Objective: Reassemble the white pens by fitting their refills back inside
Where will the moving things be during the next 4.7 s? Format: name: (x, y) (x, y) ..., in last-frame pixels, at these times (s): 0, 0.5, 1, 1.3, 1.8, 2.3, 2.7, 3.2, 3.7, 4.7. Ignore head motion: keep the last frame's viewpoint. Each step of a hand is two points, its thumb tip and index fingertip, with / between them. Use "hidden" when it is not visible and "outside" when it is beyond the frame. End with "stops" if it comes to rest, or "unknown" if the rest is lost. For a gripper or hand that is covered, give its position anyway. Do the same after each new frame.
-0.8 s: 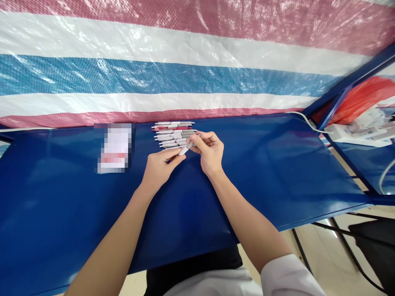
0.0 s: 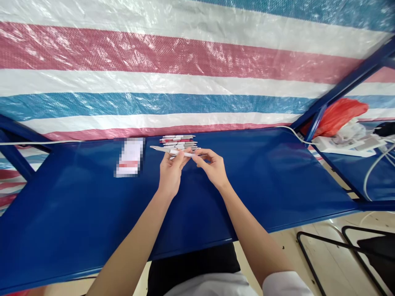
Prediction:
white pen with grey grip: (175, 152) (191, 153) (217, 155) (213, 157) (210, 154) (212, 156) stops
left hand: (185, 151)/(182, 151) (183, 154)/(190, 153) (196, 176)/(198, 167) (193, 177)/(193, 167) (192, 179)/(190, 165) unknown
right hand: (194, 157)/(194, 152) (207, 149)/(206, 147) (239, 140)/(234, 143) (235, 145)/(231, 150) (233, 145)/(228, 152) (235, 149)/(231, 156) stops

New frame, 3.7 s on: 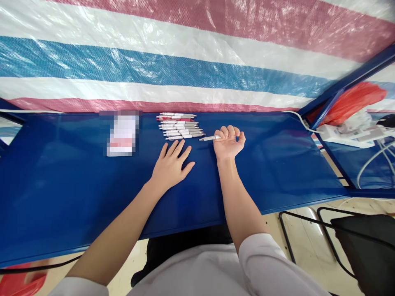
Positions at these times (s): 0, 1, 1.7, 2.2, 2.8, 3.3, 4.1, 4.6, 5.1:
white pen with grey grip: (215, 137) (215, 138) (215, 138) (215, 141) (217, 144) (204, 141) (214, 137) (217, 121) (213, 115)
left hand: (193, 162)/(191, 148) (193, 162)/(191, 147) (193, 162)/(192, 148) (194, 161)/(192, 148) (205, 149)/(206, 143) (195, 146)/(193, 147) (197, 155)/(197, 145) (194, 159)/(193, 147) (192, 159)/(192, 147)
right hand: (241, 130)/(237, 138) (241, 131)/(237, 138) (242, 130)/(236, 138) (247, 131)/(237, 140) (248, 132)/(238, 144) (215, 140)/(209, 133) (220, 140)/(211, 137) (221, 121)/(215, 120) (216, 116)/(211, 115)

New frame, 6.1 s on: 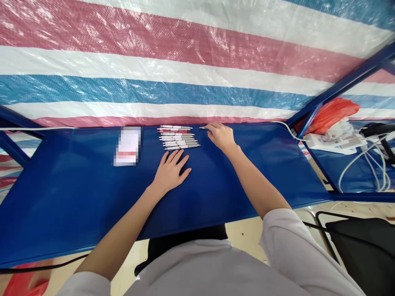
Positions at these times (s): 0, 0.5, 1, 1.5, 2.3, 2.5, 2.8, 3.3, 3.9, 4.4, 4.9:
white pen barrel: (182, 146) (182, 146) (182, 146) (184, 148) (182, 151) (185, 155) (186, 159) (188, 154) (188, 157) (188, 158) (190, 151)
left hand: (189, 168)/(189, 157) (180, 172)/(180, 160) (180, 160)/(185, 151) (177, 151)/(184, 150) (176, 154)/(182, 152) (182, 161)/(187, 155) (185, 165)/(189, 159) (190, 158)/(191, 155) (191, 160)/(193, 159) (190, 162)/(192, 162) (192, 157)/(191, 154)
right hand: (210, 131)/(205, 128) (191, 164)/(191, 156) (191, 167)/(190, 158) (192, 166)/(190, 158) (192, 161)/(190, 156) (196, 149)/(197, 145) (192, 146)/(194, 143) (193, 140)/(196, 139) (191, 140)/(194, 141) (191, 142)/(194, 142) (195, 138)/(198, 139)

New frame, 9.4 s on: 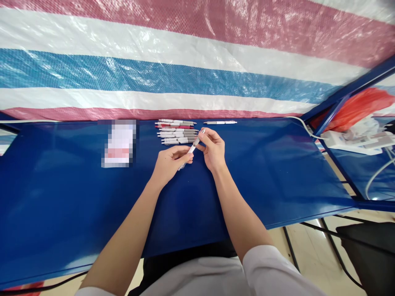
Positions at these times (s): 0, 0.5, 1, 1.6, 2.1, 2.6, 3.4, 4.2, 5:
white pen barrel: (192, 150) (192, 151) (193, 154) (193, 153) (189, 164) (186, 169) (176, 158) (177, 157) (180, 153)
grey pen grip section: hidden hidden hidden hidden (200, 138) (206, 132) (189, 143) (187, 139) hidden
black pen refill: hidden hidden hidden hidden hidden (196, 149) (177, 136) (178, 134) (192, 142)
left hand: (195, 155)/(192, 150) (194, 154)/(195, 150) (195, 156)/(198, 155) (196, 158)/(195, 151) (196, 158)/(198, 156) (194, 162)/(197, 155) (178, 151)/(181, 142) (180, 150)/(181, 141) (185, 152)/(188, 144)
right hand: (199, 134)/(202, 130) (198, 134)/(201, 129) (199, 134)/(200, 129) (197, 134)/(200, 128) (203, 133)/(202, 128) (211, 127)/(212, 121) (193, 149)/(188, 151) (193, 143)/(184, 145) (196, 140)/(195, 134)

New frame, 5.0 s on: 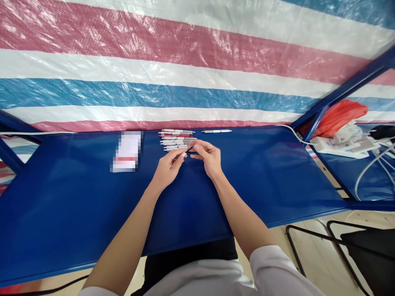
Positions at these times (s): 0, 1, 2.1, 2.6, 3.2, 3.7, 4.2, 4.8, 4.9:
left hand: (185, 157)/(187, 150) (191, 160)/(191, 155) (180, 152)/(173, 147) (182, 154)/(176, 149) (186, 159)/(188, 157) (179, 152)/(175, 145) (178, 151)/(174, 143) (180, 152)/(174, 145) (181, 153)/(175, 145)
right hand: (194, 146)/(193, 142) (204, 141)/(204, 136) (200, 142)/(199, 139) (201, 141)/(199, 138) (198, 141)/(197, 139) (197, 142)/(195, 139) (198, 144)/(193, 142) (196, 149)/(191, 149) (195, 150)/(191, 148)

